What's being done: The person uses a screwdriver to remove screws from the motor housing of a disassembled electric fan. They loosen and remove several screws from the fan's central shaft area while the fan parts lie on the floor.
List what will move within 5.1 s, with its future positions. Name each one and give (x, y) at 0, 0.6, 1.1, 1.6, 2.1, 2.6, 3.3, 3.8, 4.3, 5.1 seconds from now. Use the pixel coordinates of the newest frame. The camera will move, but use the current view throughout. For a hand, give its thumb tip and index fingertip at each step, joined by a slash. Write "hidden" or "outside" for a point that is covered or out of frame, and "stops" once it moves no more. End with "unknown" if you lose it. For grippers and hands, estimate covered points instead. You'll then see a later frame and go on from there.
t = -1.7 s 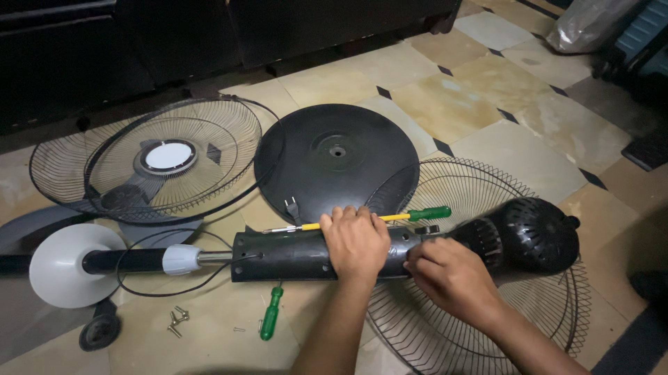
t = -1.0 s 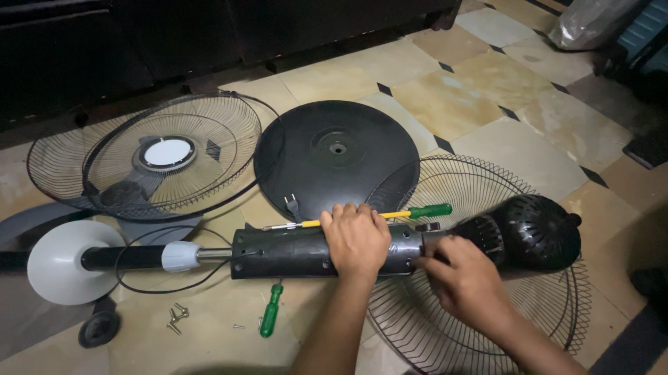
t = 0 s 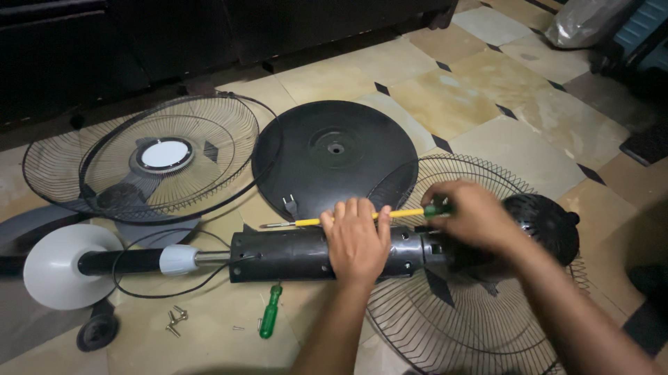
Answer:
long screwdriver with green handle and yellow shaft: (399, 214) (401, 205) (530, 156) (572, 198) (580, 198) (563, 224) (564, 232) (556, 240) (535, 259) (549, 263)
left hand: (387, 207)/(372, 214) (390, 211)/(376, 213) (411, 287)/(396, 216) (381, 283)/(380, 222) stops
right hand: (431, 224)/(426, 205) (405, 200)/(400, 199) (550, 130)/(541, 139) (594, 163)/(590, 174) (554, 192)/(559, 203) (509, 229)/(518, 229) (507, 243)/(517, 242) (503, 253)/(516, 247) (490, 270)/(505, 260) (507, 274)/(519, 262)

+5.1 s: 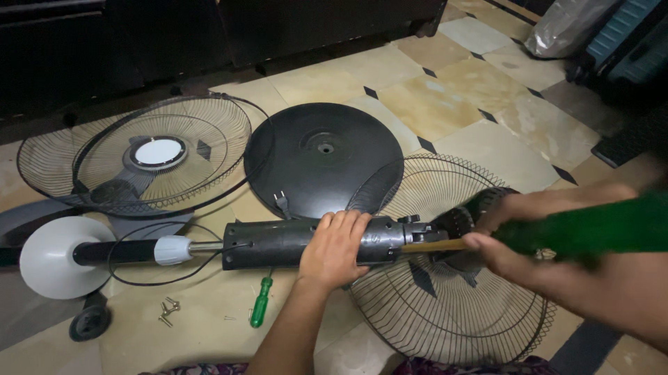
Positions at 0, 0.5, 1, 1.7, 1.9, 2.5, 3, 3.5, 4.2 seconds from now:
long screwdriver with green handle and yellow shaft: (507, 237) (501, 264) (513, 232) (555, 207) (532, 215) (488, 225) (468, 209) (445, 185) (464, 184)
left hand: (367, 270)/(366, 214) (389, 265)/(380, 215) (387, 254)/(377, 215) (383, 261)/(378, 212) (383, 261)/(378, 212) (384, 261)/(378, 212) (417, 254)/(417, 239) (417, 251)/(420, 239) (414, 245)/(414, 233)
right hand: (473, 249)/(485, 240) (466, 279)/(475, 268) (478, 241)/(488, 241) (520, 204)/(532, 216) (503, 222)/(512, 226) (451, 244)/(458, 239) (431, 218)/(447, 226) (505, 185)/(430, 116) (528, 211)/(471, 151)

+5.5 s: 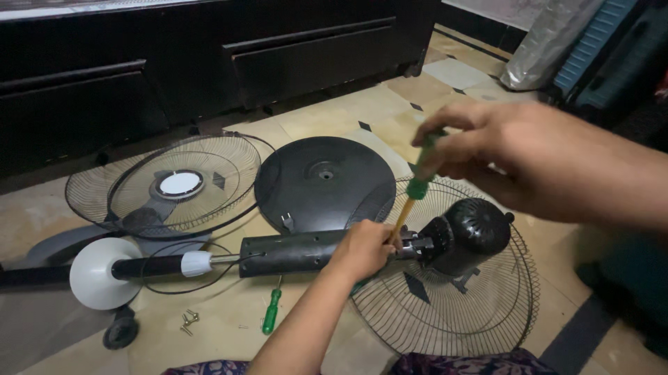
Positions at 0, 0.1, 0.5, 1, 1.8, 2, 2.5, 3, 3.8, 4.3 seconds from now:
long screwdriver with green handle and yellow shaft: (417, 189) (423, 186) (422, 185) (423, 181) (420, 193) (414, 189) (431, 192) (437, 191) (421, 202) (422, 184)
right hand: (436, 178)/(411, 160) (457, 172)/(428, 161) (418, 143)/(458, 144) (431, 153)/(438, 129) (416, 172)/(469, 162) (445, 190)/(411, 154) (441, 173)/(461, 147) (445, 166)/(489, 162) (424, 210)/(403, 166) (430, 192)/(455, 157)

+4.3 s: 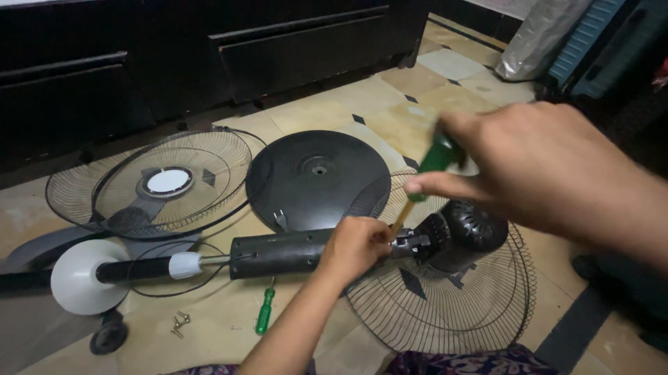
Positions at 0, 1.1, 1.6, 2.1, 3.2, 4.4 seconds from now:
long screwdriver with green handle and yellow shaft: (423, 182) (474, 201) (460, 224) (455, 231) (440, 234) (423, 197)
left hand: (387, 250)/(389, 238) (362, 278)/(366, 228) (361, 278)/(365, 229) (362, 279)/(365, 231) (365, 275)/(363, 228) (397, 242)/(394, 235)
right hand: (432, 192)/(458, 154) (469, 222)/(467, 205) (459, 249)/(441, 225) (466, 264)/(441, 245) (417, 244)/(419, 231) (432, 189)/(460, 164)

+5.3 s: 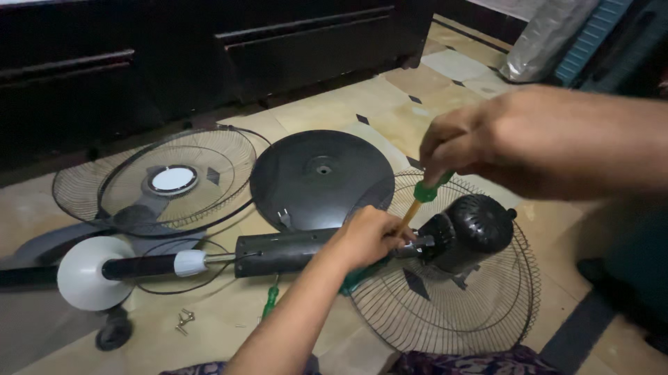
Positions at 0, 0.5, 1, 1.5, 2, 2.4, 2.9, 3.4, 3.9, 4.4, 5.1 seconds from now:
long screwdriver with green handle and yellow shaft: (425, 192) (436, 207) (449, 207) (447, 240) (505, 226) (478, 237) (424, 242) (432, 229) (424, 199) (426, 212) (430, 182)
left hand: (401, 244)/(410, 235) (403, 248)/(405, 238) (403, 253)/(403, 240) (400, 260)/(397, 249) (369, 274)/(358, 223) (369, 273)/(357, 223) (367, 273)/(356, 223) (379, 269)/(365, 217) (417, 227)/(423, 226) (424, 232)/(427, 240) (465, 195)/(458, 196)
right hand: (459, 180)/(426, 173) (448, 189)/(474, 170) (455, 205)/(476, 187) (422, 254)/(413, 236) (481, 245)/(467, 230) (454, 255)/(444, 245) (406, 261)/(401, 251) (405, 232)/(397, 222) (460, 204)/(415, 122) (466, 208)/(418, 191) (468, 181)/(418, 155)

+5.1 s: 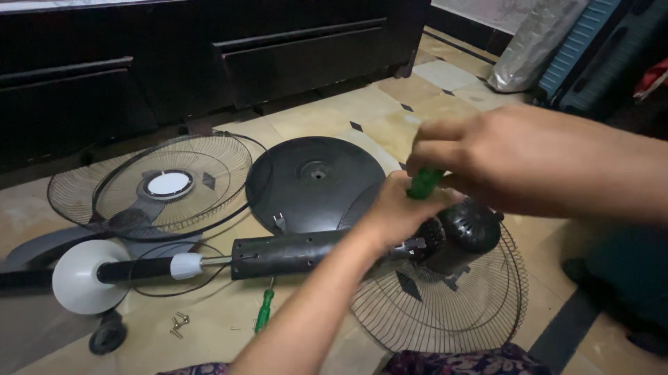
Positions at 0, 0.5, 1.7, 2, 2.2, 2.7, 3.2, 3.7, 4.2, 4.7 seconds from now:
long screwdriver with green handle and yellow shaft: (422, 186) (414, 177) (427, 189) (421, 186) (419, 186) (421, 200) (398, 182) (410, 188) (422, 195) (412, 196)
left hand: (456, 198)/(450, 199) (438, 196)/(431, 202) (461, 200)/(445, 189) (445, 187)/(440, 194) (452, 221)/(454, 189) (459, 200)/(441, 199) (429, 182)/(426, 192) (451, 184)/(430, 163) (456, 222)/(451, 211) (428, 214)/(414, 199)
right hand: (458, 185)/(410, 159) (403, 194)/(449, 169) (477, 185)/(425, 162) (435, 197)/(443, 171) (423, 205)/(428, 172) (445, 196)/(441, 171) (398, 204)/(424, 164) (409, 169)/(452, 167) (430, 210)/(416, 178) (396, 193)/(413, 173)

